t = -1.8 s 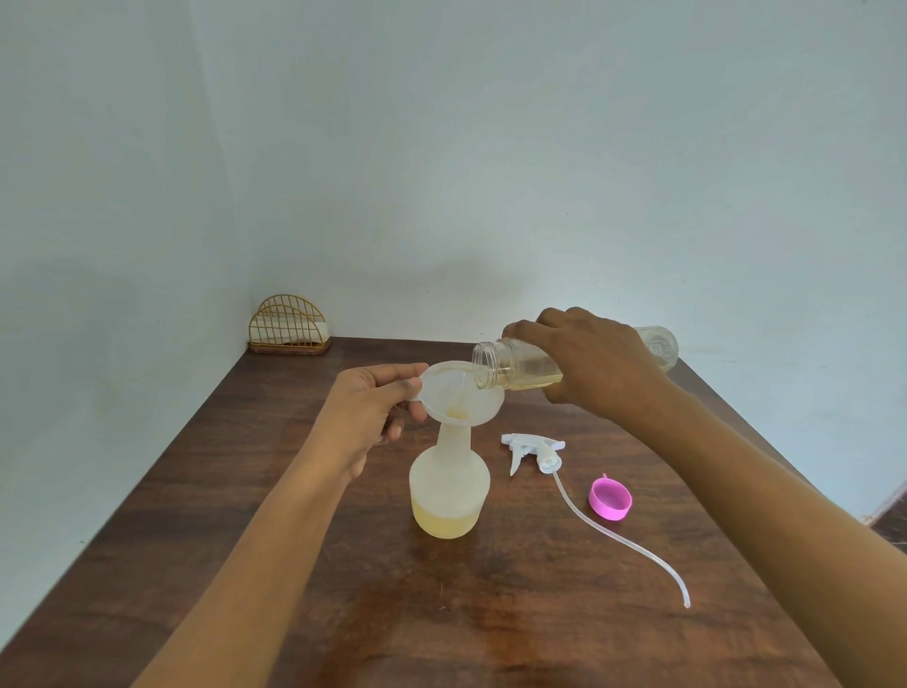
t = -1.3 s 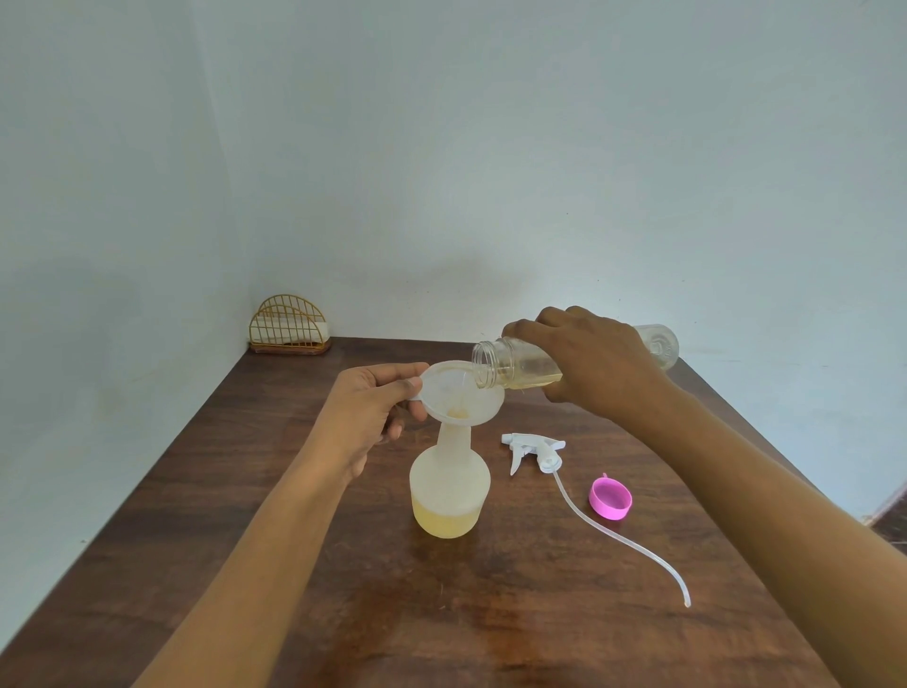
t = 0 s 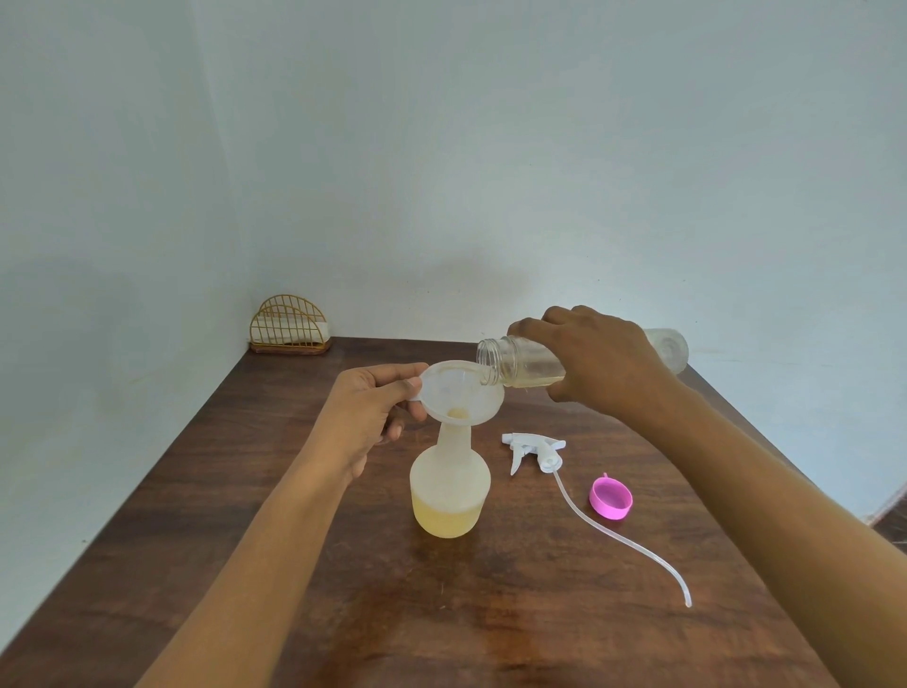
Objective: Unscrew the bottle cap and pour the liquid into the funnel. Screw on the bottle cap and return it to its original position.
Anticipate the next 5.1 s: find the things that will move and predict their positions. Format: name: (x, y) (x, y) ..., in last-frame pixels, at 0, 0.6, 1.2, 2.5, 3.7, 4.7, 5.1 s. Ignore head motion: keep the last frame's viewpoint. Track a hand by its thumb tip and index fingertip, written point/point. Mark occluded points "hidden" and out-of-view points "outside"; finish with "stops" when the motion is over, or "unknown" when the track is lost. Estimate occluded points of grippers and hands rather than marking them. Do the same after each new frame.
tall clear bottle: (572, 357) (571, 419) (583, 442) (582, 360) (543, 484) (457, 521) (461, 523)
white plastic funnel: (461, 393) (462, 395) (469, 399) (465, 397) (468, 410) (449, 449) (449, 449)
left hand: (416, 376)/(429, 363) (417, 375)/(429, 363) (419, 374)/(432, 362) (418, 375)/(432, 364) (418, 352)/(433, 366) (498, 555)/(459, 471) (499, 556)/(462, 477)
right hand: (547, 375)/(508, 317) (547, 435)/(541, 368) (540, 427)/(556, 378) (578, 394)/(533, 344) (506, 481)/(541, 400) (597, 478)/(607, 445) (607, 493)/(607, 484)

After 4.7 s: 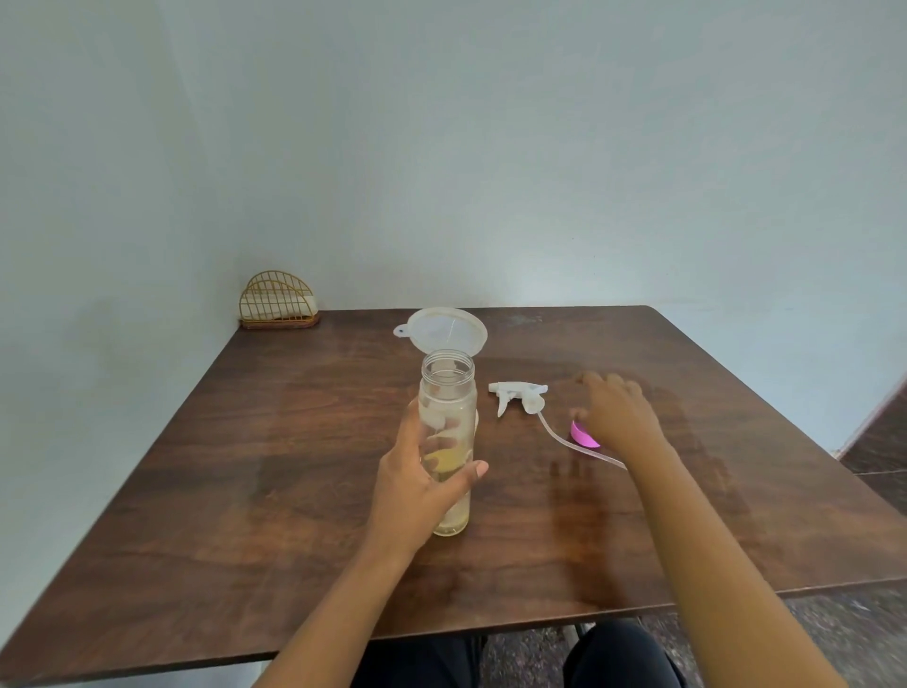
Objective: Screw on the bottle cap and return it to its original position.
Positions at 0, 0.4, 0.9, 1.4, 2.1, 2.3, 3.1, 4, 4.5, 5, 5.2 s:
tall clear bottle: (448, 443) (451, 443) (451, 443) (448, 445) (448, 450) (448, 451) (447, 450) (444, 463) (407, 479) (309, 352) (326, 303)
pink bottle cap: (584, 433) (579, 430) (564, 373) (449, 362) (446, 374) (444, 377) (446, 378) (435, 386) (411, 401) (302, 287) (322, 250)
left hand: (486, 468)/(447, 400) (487, 469)/(450, 402) (485, 468)/(453, 413) (484, 469)/(451, 412) (485, 470)/(452, 414) (484, 471)/(453, 416) (483, 471)/(453, 419) (484, 478)/(452, 421) (433, 505)/(427, 427) (275, 394)/(257, 376) (282, 379)/(266, 365)
right hand: (574, 408)/(582, 380) (584, 424)/(585, 417) (556, 375)/(542, 342) (447, 390)/(451, 336) (415, 306)/(502, 329) (428, 370)/(424, 374) (461, 402)/(414, 364) (398, 380)/(430, 368) (387, 540)/(397, 475) (288, 383)/(316, 358) (308, 331)/(334, 316)

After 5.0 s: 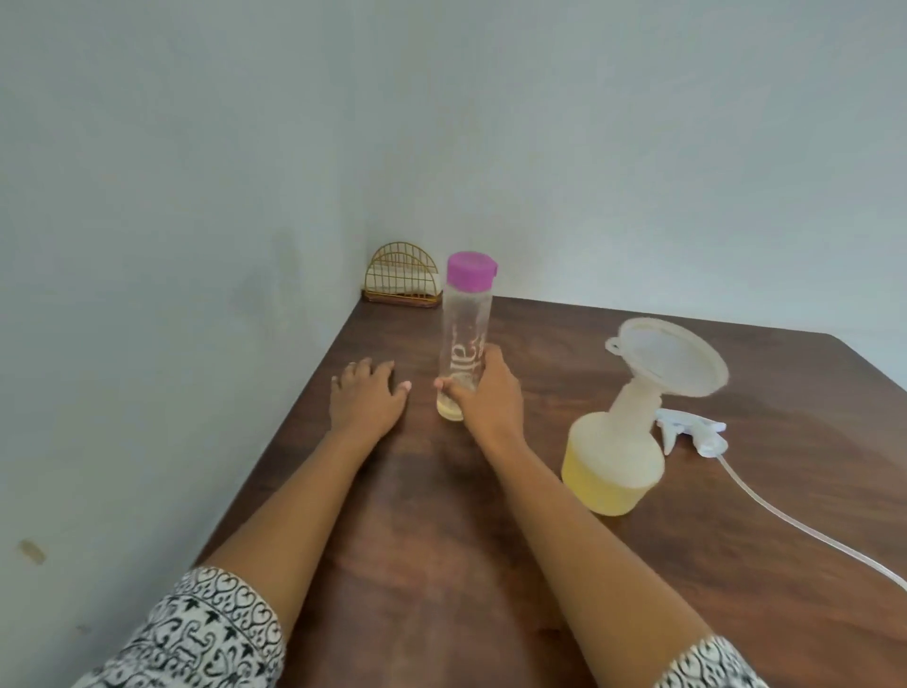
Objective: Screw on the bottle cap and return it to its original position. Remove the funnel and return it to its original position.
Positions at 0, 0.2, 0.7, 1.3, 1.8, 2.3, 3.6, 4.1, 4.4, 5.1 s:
tall clear bottle: (463, 346) (474, 289) (480, 251) (474, 245) (472, 252) stops
pink bottle cap: (471, 271) (481, 228) (485, 195) stops
white plastic funnel: (670, 359) (670, 359) (670, 359) (670, 359) (670, 359) (689, 366) (684, 335) (689, 337) (704, 318) (665, 269)
left hand: (407, 382)/(388, 358) (413, 366)/(394, 346) (412, 359)/(393, 336) (415, 364)/(394, 344) (536, 397)/(534, 364) (667, 434)/(644, 398) (659, 435)/(638, 398) (663, 434)/(637, 394) (661, 433)/(634, 395) (649, 426)/(613, 373)
right hand: (436, 378)/(465, 353) (447, 317)/(474, 303) (452, 276)/(480, 264) (438, 282)/(477, 264) (547, 297)/(516, 301) (624, 342)/(615, 343) (713, 306)/(732, 317) (725, 299)/(742, 310) (725, 299)/(739, 310) (706, 261)/(709, 265)

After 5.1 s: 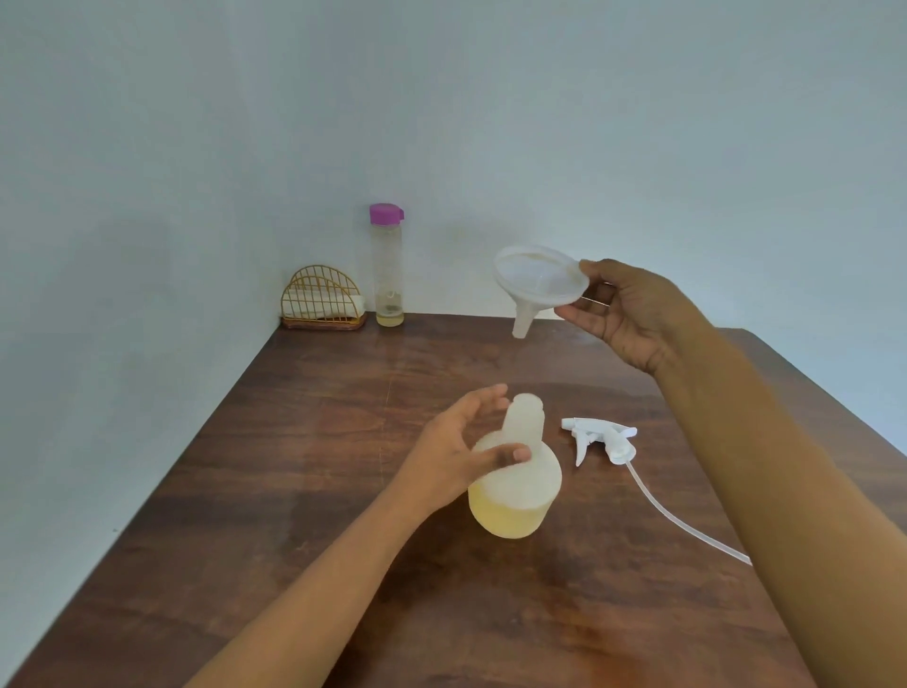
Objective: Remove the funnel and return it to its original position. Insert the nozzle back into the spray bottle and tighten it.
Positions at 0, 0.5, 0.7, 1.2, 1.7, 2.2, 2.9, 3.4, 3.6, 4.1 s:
white plastic funnel: (539, 281) (439, 314) (442, 331) (440, 335) (433, 322) stops
white spray nozzle with tube: (602, 437) (602, 437) (602, 437) (602, 437) (602, 437) (602, 437) (602, 437) (607, 440) (617, 421) (695, 269)
left hand: (533, 442)/(508, 387) (352, 373)/(348, 362) (350, 370)/(351, 363) (361, 379)/(355, 367) (366, 377)/(356, 356) (366, 379)/(355, 359) (587, 524)/(581, 510) (759, 558)/(765, 546) (744, 549)/(751, 546) (552, 299)/(571, 276)
right hand: (579, 270)/(579, 274) (469, 325)/(475, 328) (475, 344)/(476, 348) (441, 333)/(460, 314) (434, 331)/(443, 309) (452, 327)/(453, 290) (634, 428)/(659, 438) (605, 442)/(628, 444) (615, 425)/(630, 431) (672, 251)/(663, 262)

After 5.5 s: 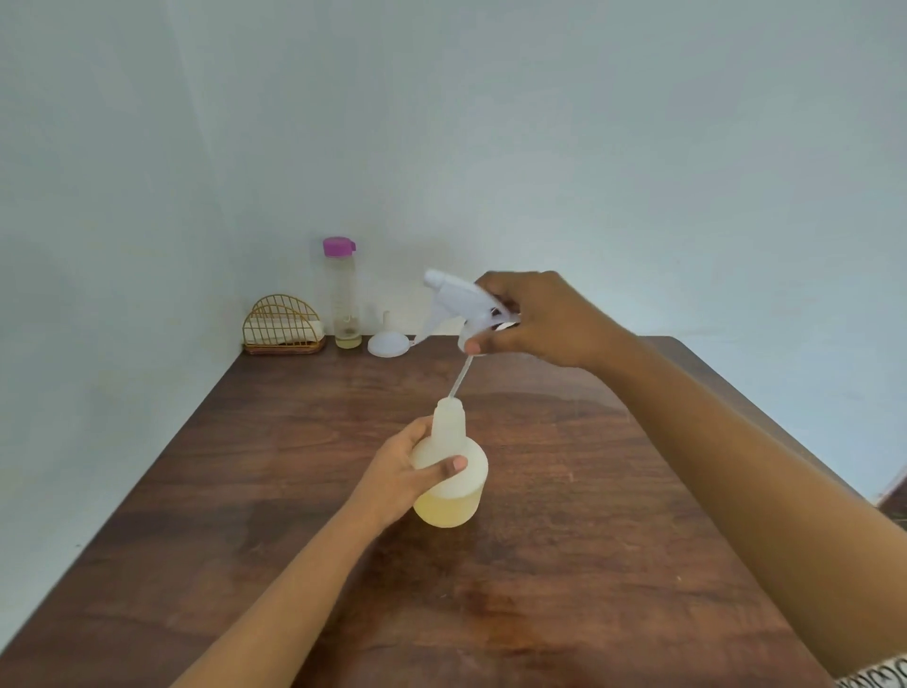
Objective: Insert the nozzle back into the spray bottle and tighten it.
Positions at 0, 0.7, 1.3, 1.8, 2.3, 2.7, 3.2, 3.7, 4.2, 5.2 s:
white spray nozzle with tube: (468, 305) (435, 375) (447, 366) (461, 367) (467, 367) (466, 369) (465, 369) (466, 371) stops
right hand: (463, 351)/(472, 319) (436, 416)/(450, 388) (457, 408)/(466, 370) (412, 398)/(458, 393) (433, 405)/(454, 387) (438, 419)/(458, 396) (419, 404)/(465, 397) (418, 401)/(447, 392) (442, 410)/(444, 391) (443, 411)/(432, 398)

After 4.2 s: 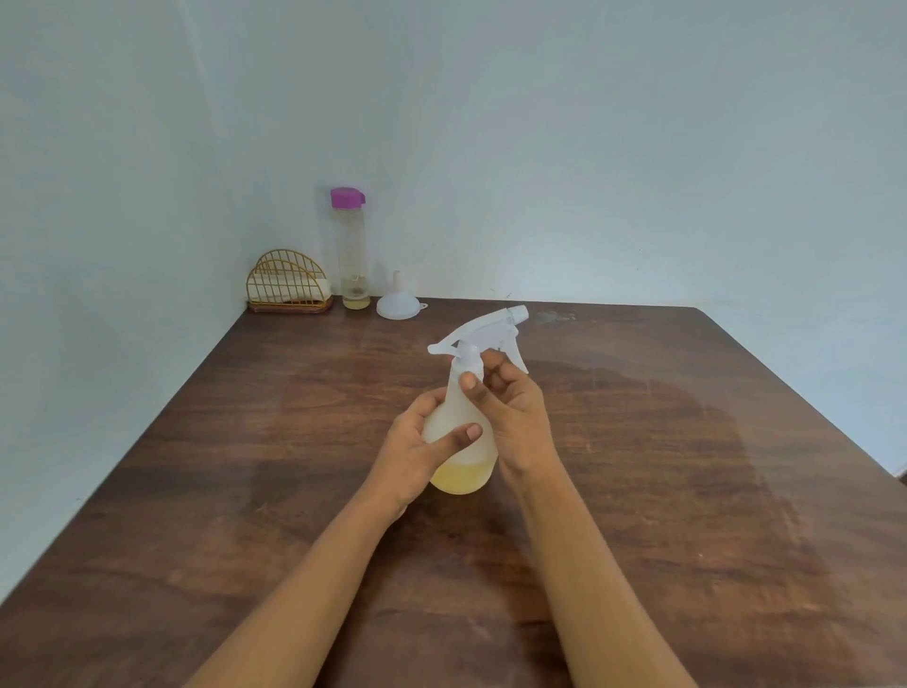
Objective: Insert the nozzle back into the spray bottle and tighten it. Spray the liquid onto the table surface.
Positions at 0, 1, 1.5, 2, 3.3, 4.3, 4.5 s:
white spray nozzle with tube: (483, 333) (486, 339) (486, 341) (483, 347) (494, 379) (592, 429) (605, 437)
translucent spray bottle: (461, 444) (461, 444) (459, 445) (454, 444) (494, 479) (713, 563) (734, 582)
left hand: (483, 428)/(469, 392) (481, 428)/(468, 393) (480, 436)/(465, 393) (474, 445)/(461, 389) (524, 512)/(460, 413) (291, 436)/(278, 404) (270, 436)/(263, 406)
right hand: (459, 373)/(461, 352) (461, 374)/(447, 360) (457, 374)/(452, 354) (458, 374)/(455, 360) (498, 422)/(505, 401) (579, 466)/(568, 459) (591, 472)/(580, 459)

